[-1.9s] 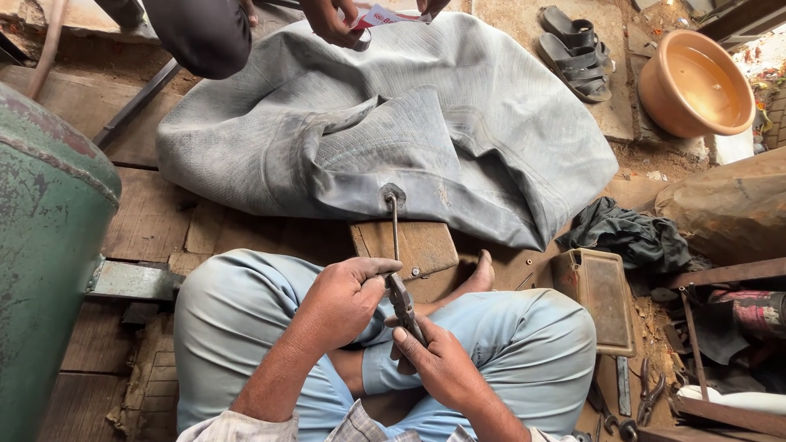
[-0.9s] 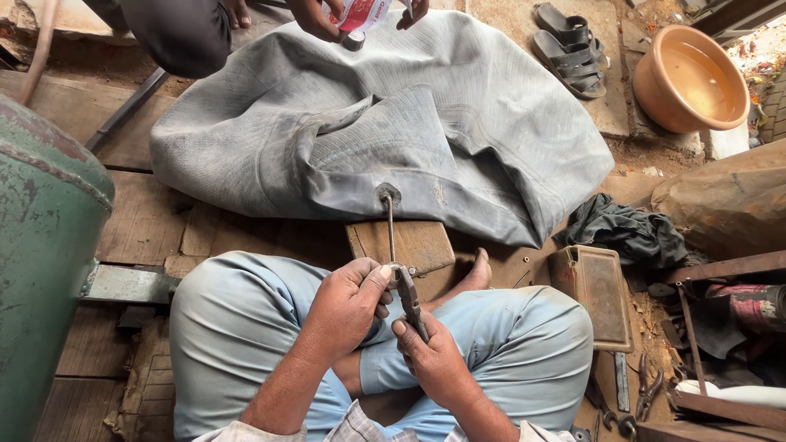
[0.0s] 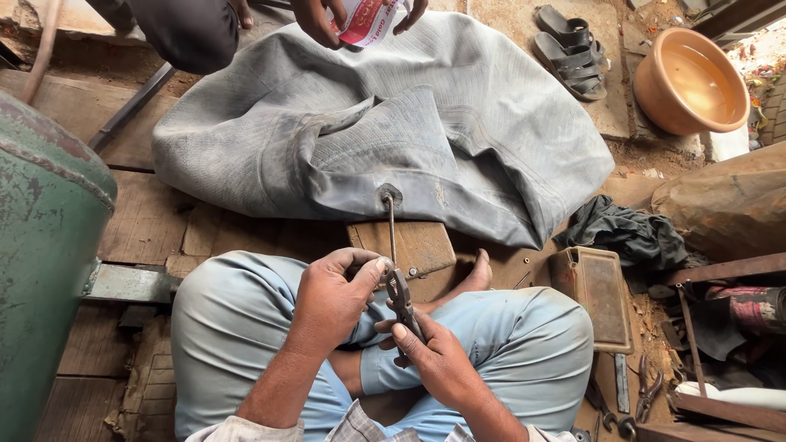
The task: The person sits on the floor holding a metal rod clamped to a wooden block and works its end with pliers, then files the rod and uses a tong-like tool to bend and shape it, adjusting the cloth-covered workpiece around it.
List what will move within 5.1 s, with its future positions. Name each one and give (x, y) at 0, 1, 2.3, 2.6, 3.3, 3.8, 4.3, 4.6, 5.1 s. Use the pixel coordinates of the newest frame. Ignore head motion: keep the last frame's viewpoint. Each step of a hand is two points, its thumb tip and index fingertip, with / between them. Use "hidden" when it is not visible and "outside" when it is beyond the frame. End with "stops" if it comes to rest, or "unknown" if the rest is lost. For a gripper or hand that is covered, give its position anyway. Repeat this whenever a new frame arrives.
right hand: (395, 327)/(385, 316) (395, 325)/(397, 334) (391, 324)/(396, 332) (394, 322)/(395, 332) (399, 324)/(388, 309) (396, 323)/(395, 332) (393, 322)/(395, 331) (397, 320)/(389, 315) (396, 325)/(385, 316)

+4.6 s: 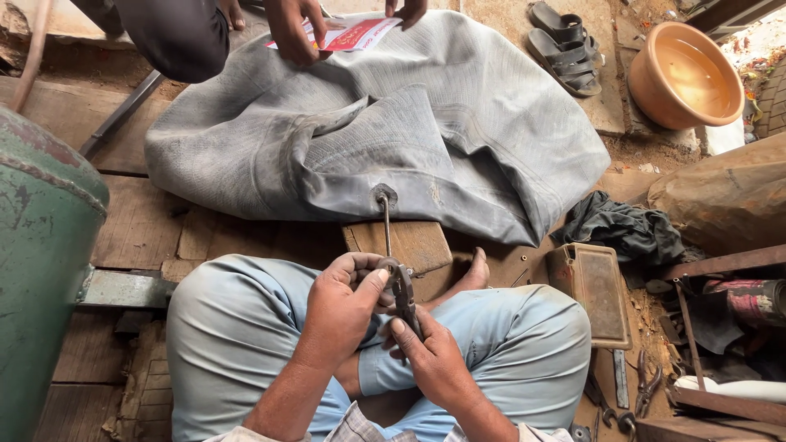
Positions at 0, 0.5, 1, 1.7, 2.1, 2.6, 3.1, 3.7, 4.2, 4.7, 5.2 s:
left hand: (384, 270)/(390, 267) (376, 269)/(384, 258) (372, 265)/(384, 261) (386, 278)/(391, 283) (376, 272)/(383, 273) (378, 275)/(382, 272) (377, 273)/(390, 273) (372, 268)/(378, 260) (373, 270)/(380, 263) (373, 274)/(381, 267) (378, 275)/(387, 271)
right hand: (396, 321)/(387, 317) (394, 327)/(384, 317) (391, 323)/(392, 337) (386, 331)/(389, 323) (397, 325)/(385, 320) (393, 329)/(383, 314) (392, 324)/(392, 335) (397, 328)/(385, 323) (402, 327)/(379, 327) (399, 332)/(381, 329) (393, 330)/(395, 347)

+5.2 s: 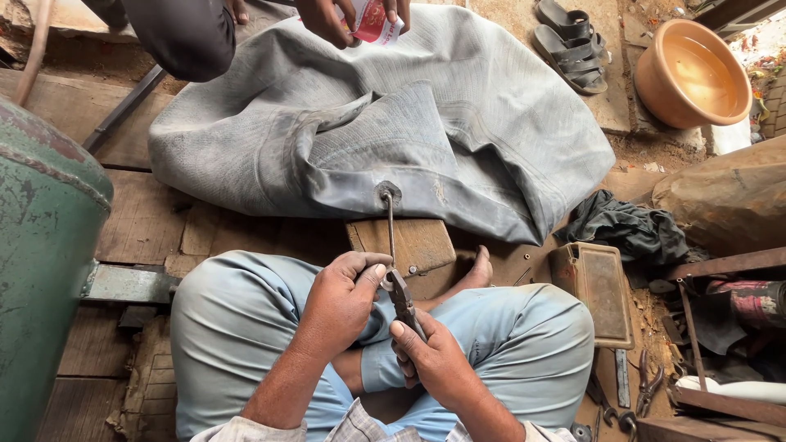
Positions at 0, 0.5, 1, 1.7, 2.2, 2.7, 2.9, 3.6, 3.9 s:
right hand: (395, 323)/(397, 339) (397, 321)/(387, 320) (400, 323)/(388, 319) (395, 326)/(387, 331) (395, 324)/(397, 336) (401, 324)/(389, 319) (397, 325)/(386, 321) (392, 325)/(395, 340) (394, 329)/(397, 340)

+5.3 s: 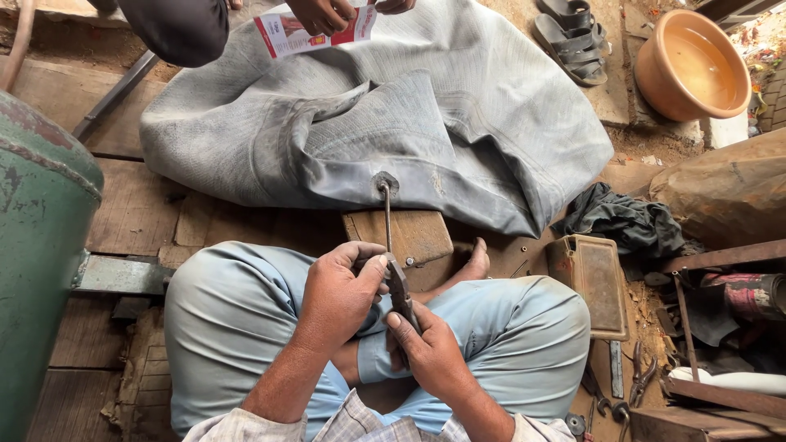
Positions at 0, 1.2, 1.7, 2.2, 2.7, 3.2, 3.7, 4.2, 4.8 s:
dark metal pliers: (400, 301) (398, 304) (402, 305) (412, 304) (462, 285) (470, 300) (461, 297) (443, 288) (439, 278)
small round metal washer: (387, 263) (386, 265) (388, 265) (379, 254) (374, 238) (391, 242) (397, 247) (398, 248) (385, 243)
left hand: (383, 258)/(388, 255) (383, 257)/(384, 258) (384, 259)/(387, 258) (368, 253)/(374, 237) (368, 249)/(369, 243) (381, 259)/(385, 246) (386, 258)/(384, 250) (385, 269)/(389, 250) (379, 254)/(378, 245)
right hand: (392, 316)/(389, 326) (386, 321)/(389, 330) (388, 319)/(393, 332) (406, 317)/(396, 305) (448, 282)/(460, 266) (455, 285)/(469, 278) (446, 285)/(458, 273) (428, 284)/(441, 275) (424, 291)/(415, 289)

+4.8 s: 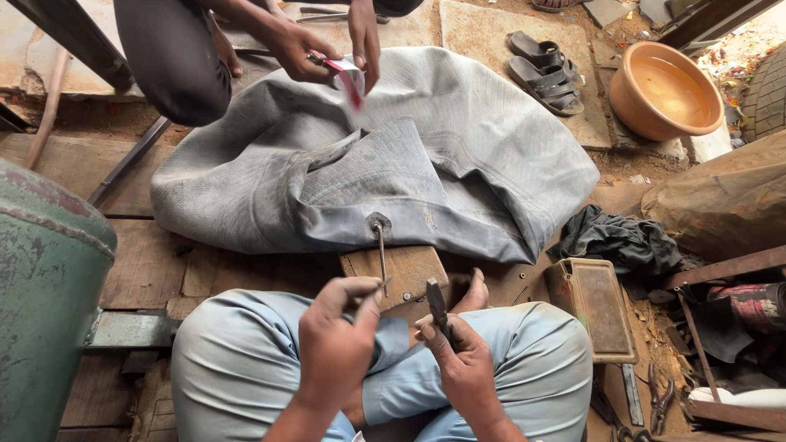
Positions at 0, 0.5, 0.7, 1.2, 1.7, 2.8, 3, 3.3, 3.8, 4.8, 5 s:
dark metal pliers: (441, 316) (414, 332) (413, 329) (407, 329) (405, 334) (399, 342) (400, 337) (400, 338) (396, 342) (378, 340) (366, 354)
small round metal washer: (383, 285) (385, 291) (387, 295) (386, 298) (388, 302) (380, 294) (384, 296) (383, 294) (380, 302) (355, 307) (336, 319)
left hand: (378, 296)/(377, 287) (375, 292)/(379, 284) (378, 296)/(383, 289) (379, 297)/(385, 293) (381, 300)/(387, 297) (369, 291)/(373, 287) (373, 295)/(374, 295) (371, 298)/(373, 298) (369, 302)/(372, 302) (343, 306)/(345, 311) (325, 314)/(328, 317)
right hand: (427, 329)/(419, 327) (413, 349)/(398, 343) (412, 347)/(398, 344) (404, 348)/(406, 352) (391, 350)/(396, 364) (386, 359)/(382, 359) (388, 356)/(387, 362) (387, 358)/(387, 363) (382, 362)/(382, 365) (381, 350)/(382, 336) (385, 346)/(394, 329)

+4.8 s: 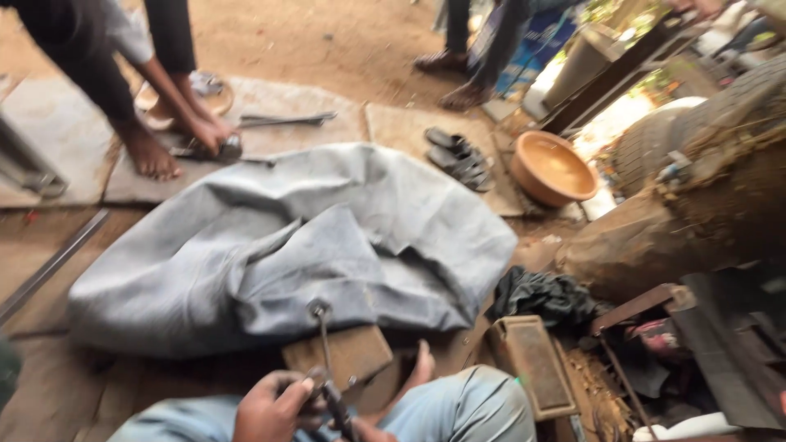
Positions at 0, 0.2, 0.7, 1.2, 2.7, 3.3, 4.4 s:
dark metal pliers: (341, 415) (329, 432) (367, 396) (364, 401) (364, 414) (367, 417) (369, 435)
small round metal washer: (317, 379) (296, 395) (331, 354) (341, 360) (348, 370) (348, 368) (357, 377)
left hand: (304, 380)/(307, 385) (285, 390)/(288, 394) (319, 351)/(321, 342) (330, 360)/(333, 355) (338, 363)/(351, 351) (343, 368)/(355, 351) (353, 378)/(364, 361)
right hand: (345, 426)/(346, 410) (349, 422)/(358, 401) (366, 417)/(360, 435) (360, 425)/(352, 434) (376, 424)/outside (370, 433)/outside outside

